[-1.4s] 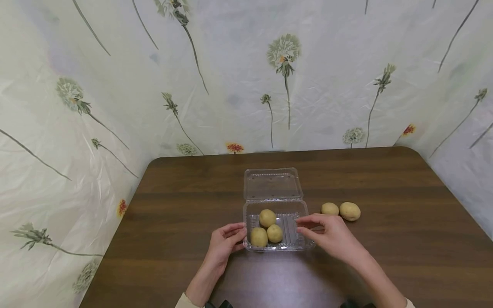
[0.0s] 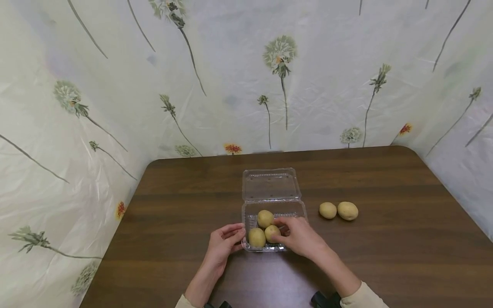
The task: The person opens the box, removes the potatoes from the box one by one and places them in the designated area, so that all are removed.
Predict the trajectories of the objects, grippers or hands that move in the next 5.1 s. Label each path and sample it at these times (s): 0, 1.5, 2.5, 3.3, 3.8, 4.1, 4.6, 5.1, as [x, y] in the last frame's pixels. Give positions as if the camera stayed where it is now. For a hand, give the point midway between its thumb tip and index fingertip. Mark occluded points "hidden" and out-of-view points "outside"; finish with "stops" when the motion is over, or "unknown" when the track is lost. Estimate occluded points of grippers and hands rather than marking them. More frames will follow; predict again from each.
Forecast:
small yellow potato: [273, 234] [278, 231] [285, 229] [289, 229] [294, 227] [296, 227] [301, 227] [306, 228]
right hand: [279, 227] [282, 226] [289, 223] [293, 225] [298, 222] [300, 222] [306, 222] [310, 222]

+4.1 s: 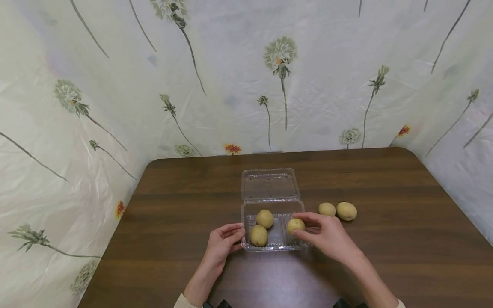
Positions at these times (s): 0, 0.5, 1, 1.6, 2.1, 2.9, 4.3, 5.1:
small yellow potato: [296, 227] [301, 227] [305, 228] [313, 226] [317, 228] [321, 230] [327, 228] [329, 228]
right hand: [300, 222] [305, 222] [310, 222] [318, 221] [322, 222] [326, 225] [332, 222] [335, 221]

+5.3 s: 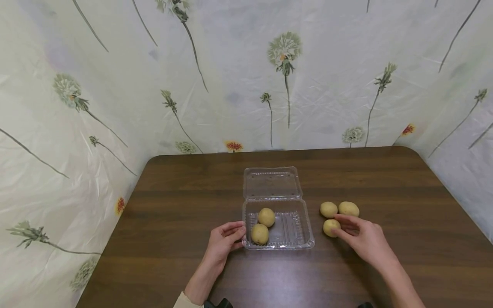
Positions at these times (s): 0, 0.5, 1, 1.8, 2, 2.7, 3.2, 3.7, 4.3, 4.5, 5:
right hand: [339, 220] [345, 227] [343, 235] [324, 238] [321, 239] [319, 238] [312, 235] [304, 231] [289, 231] [285, 233] [279, 231]

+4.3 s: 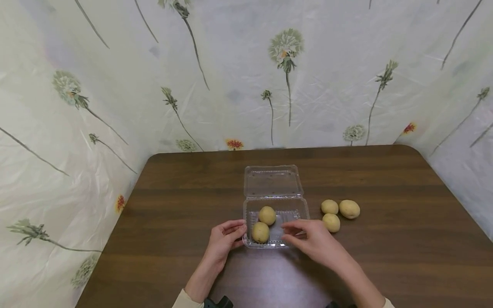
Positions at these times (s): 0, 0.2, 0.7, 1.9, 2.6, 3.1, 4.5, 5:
large round yellow potato: [260, 232] [260, 232] [260, 232] [258, 233] [257, 232] [257, 231] [273, 231] [279, 234]
right hand: [290, 229] [286, 231] [280, 229] [267, 227] [263, 227] [263, 226] [278, 225] [285, 228]

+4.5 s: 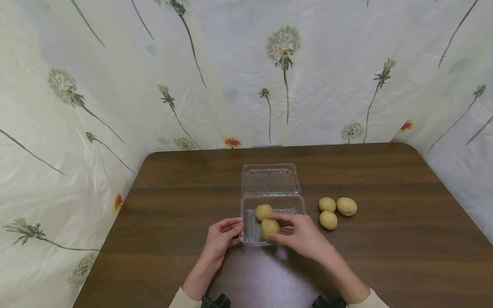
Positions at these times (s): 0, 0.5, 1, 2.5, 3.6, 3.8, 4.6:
large round yellow potato: [270, 229] [276, 232] [286, 234] [301, 237] [319, 237] [326, 235] [340, 233]
right hand: [275, 224] [282, 226] [290, 227] [307, 231] [327, 231] [333, 230] [346, 227]

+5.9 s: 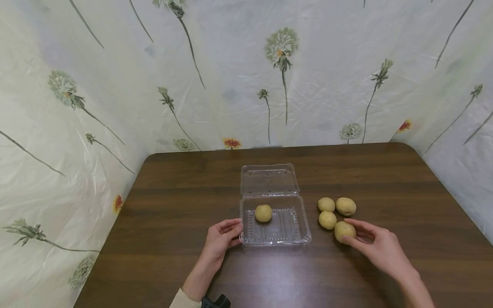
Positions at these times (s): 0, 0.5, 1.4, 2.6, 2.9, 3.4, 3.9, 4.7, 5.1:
right hand: [350, 225] [350, 222] [351, 217] [365, 224] [366, 230] [357, 235] [348, 238] [320, 239] [315, 237]

